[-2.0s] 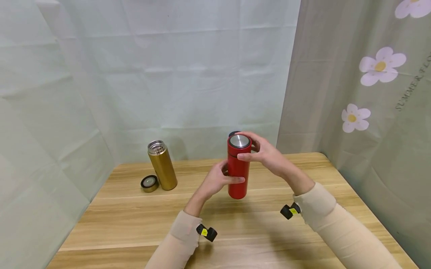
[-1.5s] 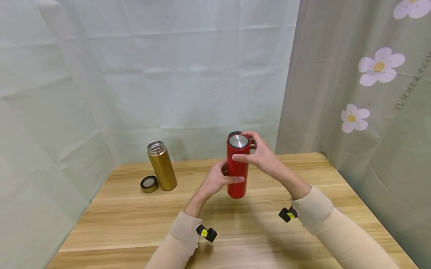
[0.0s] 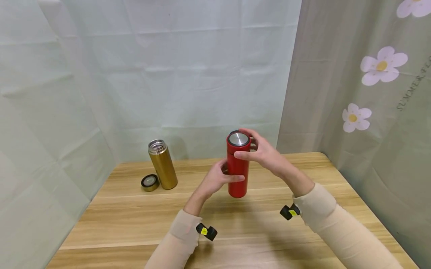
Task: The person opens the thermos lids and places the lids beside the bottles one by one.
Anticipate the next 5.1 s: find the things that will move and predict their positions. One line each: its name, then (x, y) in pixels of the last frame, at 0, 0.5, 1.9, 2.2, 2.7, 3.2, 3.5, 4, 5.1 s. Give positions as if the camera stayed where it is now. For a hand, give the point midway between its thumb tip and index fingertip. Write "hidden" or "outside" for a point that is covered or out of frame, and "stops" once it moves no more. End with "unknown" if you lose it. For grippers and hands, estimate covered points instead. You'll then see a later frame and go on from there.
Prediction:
red thermos bottle: (238, 174) (238, 174) (237, 174) (238, 176) (239, 175) (237, 171) (236, 169) (236, 167) (233, 163)
red thermos lid: (238, 143) (238, 142) (239, 142) (240, 143) (243, 138) (246, 135) (250, 135) (255, 140) (255, 150)
right hand: (230, 142) (229, 143) (230, 143) (230, 144) (233, 139) (237, 135) (241, 136) (243, 140) (248, 150)

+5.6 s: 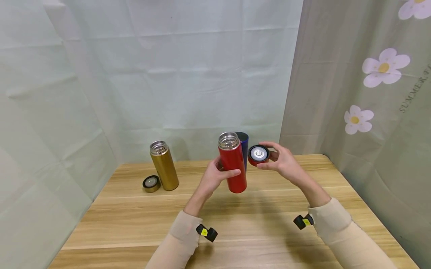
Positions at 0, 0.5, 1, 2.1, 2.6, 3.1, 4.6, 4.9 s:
red thermos bottle: (233, 164) (240, 163) (256, 159) (277, 152) (281, 151) (286, 153) (293, 157) (293, 157)
red thermos lid: (259, 155) (267, 157) (280, 159) (300, 163) (306, 165) (307, 170) (305, 175) (304, 175)
left hand: (229, 162) (233, 160) (252, 157) (275, 153) (278, 151) (283, 152) (286, 158) (283, 156)
right hand: (251, 156) (259, 158) (274, 159) (295, 164) (299, 166) (300, 171) (301, 175) (304, 172)

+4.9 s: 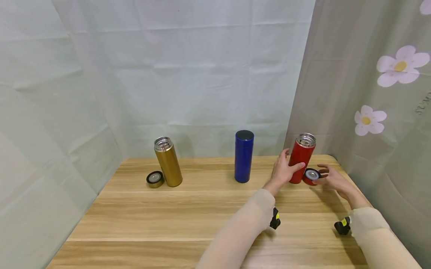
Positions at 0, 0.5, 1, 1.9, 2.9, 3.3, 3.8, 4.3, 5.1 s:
left hand: (289, 156) (287, 151) (277, 150) (238, 145) (217, 149) (218, 150) (220, 150) (226, 150) (232, 150)
right hand: (310, 173) (316, 156) (314, 147) (284, 150) (258, 153) (258, 153) (257, 153) (256, 149) (254, 142)

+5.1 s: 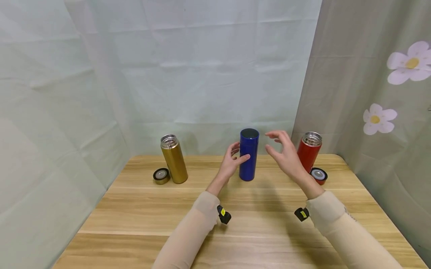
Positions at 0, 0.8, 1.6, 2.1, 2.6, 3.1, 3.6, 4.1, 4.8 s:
blue thermos bottle: (248, 159) (248, 159) (248, 158) (247, 161) (247, 165) (244, 172) (245, 176) stops
blue thermos lid: (249, 135) (249, 135) (249, 136) (248, 137) (248, 140) (245, 145) (247, 150) stops
left hand: (237, 148) (241, 150) (242, 150) (241, 151) (241, 155) (238, 160) (240, 165) stops
right hand: (259, 141) (253, 140) (252, 140) (251, 138) (251, 139) (246, 143) (242, 150) (240, 151) (238, 152)

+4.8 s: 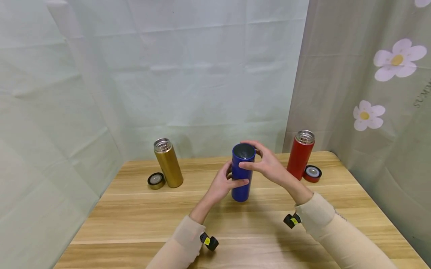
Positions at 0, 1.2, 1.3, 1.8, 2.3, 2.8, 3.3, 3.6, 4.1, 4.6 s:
blue thermos lid: (244, 153) (237, 151) stops
right hand: (233, 153) (226, 150) (226, 150) (226, 152) (226, 153) (226, 147) stops

